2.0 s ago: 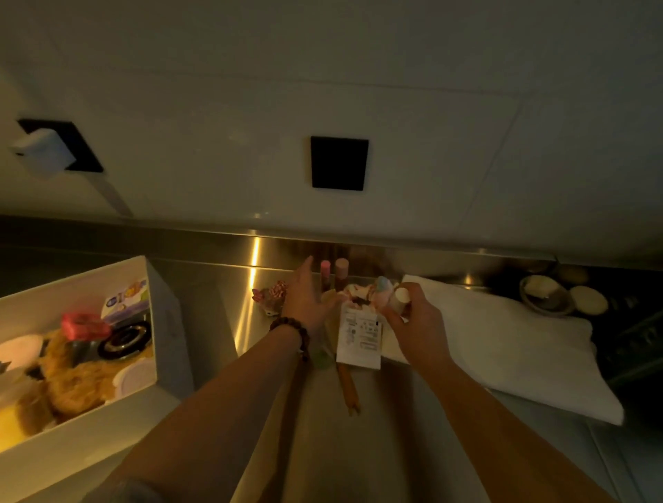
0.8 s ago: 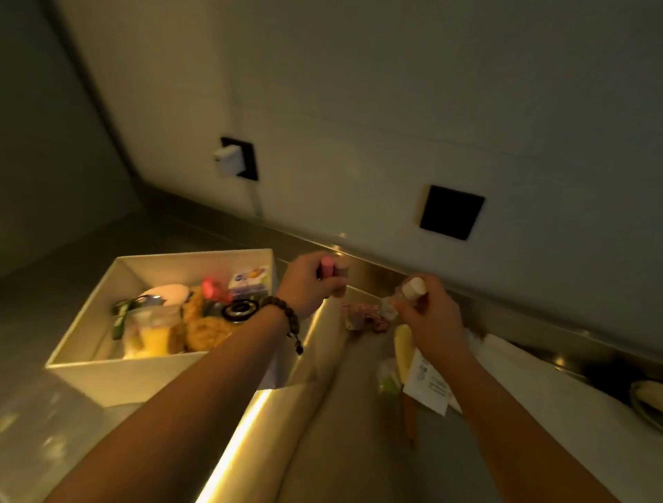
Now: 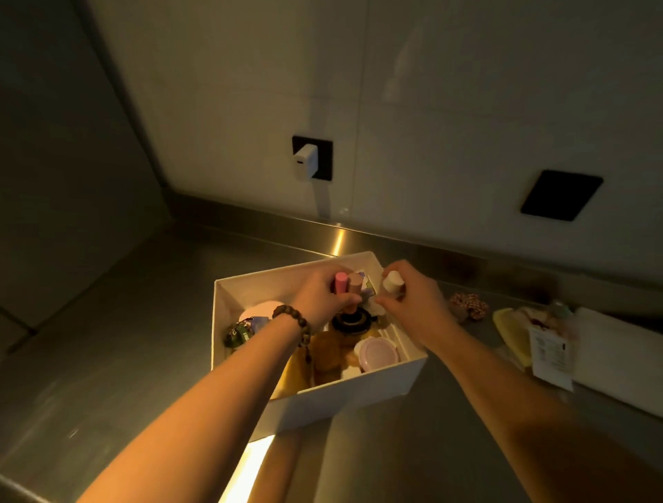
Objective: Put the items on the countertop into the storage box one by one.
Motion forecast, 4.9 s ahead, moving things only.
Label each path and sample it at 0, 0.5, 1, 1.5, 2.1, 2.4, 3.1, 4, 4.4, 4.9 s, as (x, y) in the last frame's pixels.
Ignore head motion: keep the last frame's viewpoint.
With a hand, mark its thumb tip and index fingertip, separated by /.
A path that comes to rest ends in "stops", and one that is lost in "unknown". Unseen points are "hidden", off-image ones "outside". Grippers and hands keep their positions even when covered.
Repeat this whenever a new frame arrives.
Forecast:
small clear bottle with white cap: (388, 287) (363, 332) (347, 355) (355, 356) stops
pink lipstick tube: (341, 283) (337, 312) (318, 308) (322, 297) (316, 274) (313, 270) (367, 281) (381, 312) stops
beige lipstick tube: (355, 283) (348, 317) (331, 311) (336, 297) (367, 285) hidden hidden (374, 296) stops
left hand: (360, 294)/(358, 277) (353, 327)/(357, 309) (336, 323)/(336, 306) (342, 310)/(337, 301) (332, 279)/(329, 276) (323, 272)/(326, 269) (370, 296)/(369, 283) (338, 295)/(335, 264) (452, 314)/(441, 277) (550, 380)/(532, 340)
right hand: (374, 296)/(379, 277) (353, 342)/(350, 324) (343, 369)/(332, 349) (331, 307)/(337, 292) (363, 283)/(365, 279) (364, 294)/(366, 283) (361, 276)/(356, 269) (397, 302)/(391, 280) (534, 325)/(528, 317) (600, 387)/(599, 367)

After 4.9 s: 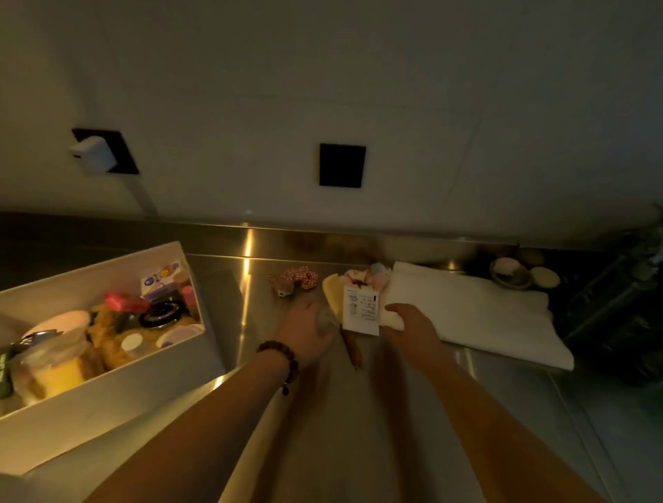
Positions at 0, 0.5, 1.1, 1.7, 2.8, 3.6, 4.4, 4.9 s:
white printed sachet: (360, 310) (363, 298) (237, 248) (91, 275) (34, 328) (43, 328) stops
small clear case with green contents: (326, 323) (333, 329) (161, 293) (19, 383) hidden hidden hidden hidden
red gingham scrunchie: (294, 280) (294, 280) (294, 280) (294, 280) (294, 280) (294, 280) (312, 251) (314, 267)
pastel pink scrunchie: (365, 277) (365, 277) (365, 277) (365, 277) (365, 277) (365, 277) (358, 267) (330, 284)
left hand: (335, 329)/(327, 297) (346, 331)/(332, 298) (183, 296)/(153, 264) (24, 390)/(39, 352) outside (304, 287)/(298, 258) (311, 263)/(301, 246) (338, 273)/(330, 266)
right hand: (382, 325)/(386, 309) (362, 315)/(365, 295) (253, 247)/(252, 258) (95, 267)/(92, 270) (73, 267)/(72, 293) (384, 272)/(384, 275) (374, 263)/(367, 242) (330, 266)/(325, 243)

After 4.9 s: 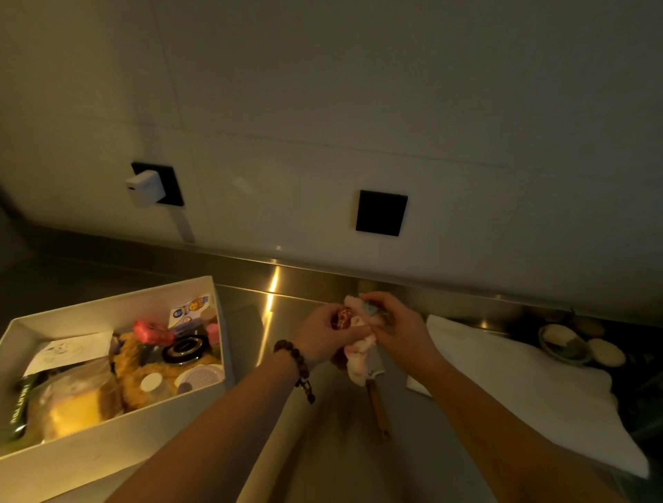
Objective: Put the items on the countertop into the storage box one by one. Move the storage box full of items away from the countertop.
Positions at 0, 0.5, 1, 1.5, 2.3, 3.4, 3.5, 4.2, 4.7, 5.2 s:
red gingham scrunchie: (344, 318) (310, 319) (269, 295) (88, 319) outside stops
pastel pink scrunchie: (359, 340) (330, 340) (295, 319) (105, 349) outside stops
cream comb with brown handle: (375, 394) (372, 375) (346, 323) (173, 307) (49, 333) outside stops
left hand: (370, 329)/(360, 319) (332, 331)/(319, 313) (294, 306)/(277, 291) (96, 344)/(93, 315) (39, 350)/(42, 304) (40, 360)/(5, 316) (42, 370)/(5, 324) (26, 398)/outside outside outside
right hand: (361, 320)/(359, 296) (353, 387)/(376, 366) (355, 346)/(359, 347) (219, 334)/(222, 327) (110, 334)/(99, 329) (175, 319)/(191, 279) (176, 340)/(197, 291) (179, 360)/(187, 303) (155, 405)/(180, 332) (83, 439)/(112, 352)

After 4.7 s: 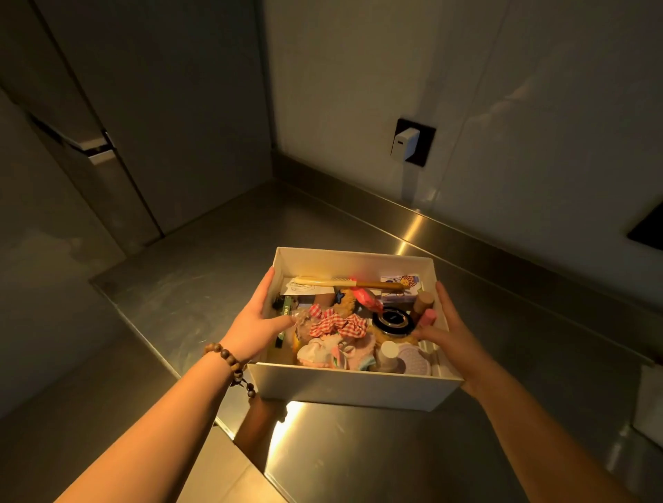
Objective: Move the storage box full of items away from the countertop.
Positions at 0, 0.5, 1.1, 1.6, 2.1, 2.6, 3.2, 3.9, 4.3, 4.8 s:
left hand: (296, 314)/(276, 266) (246, 330)/(219, 274) outside outside outside outside outside (61, 389)/(33, 384) (58, 385)/(39, 382) (76, 395)/(44, 386)
right hand: (412, 334)/(434, 281) (365, 336)/(384, 278) (129, 366)/(149, 284) outside outside outside (24, 306)/(23, 277) (106, 359)/(100, 339) (107, 361)/(108, 339) (108, 376)/(111, 345)

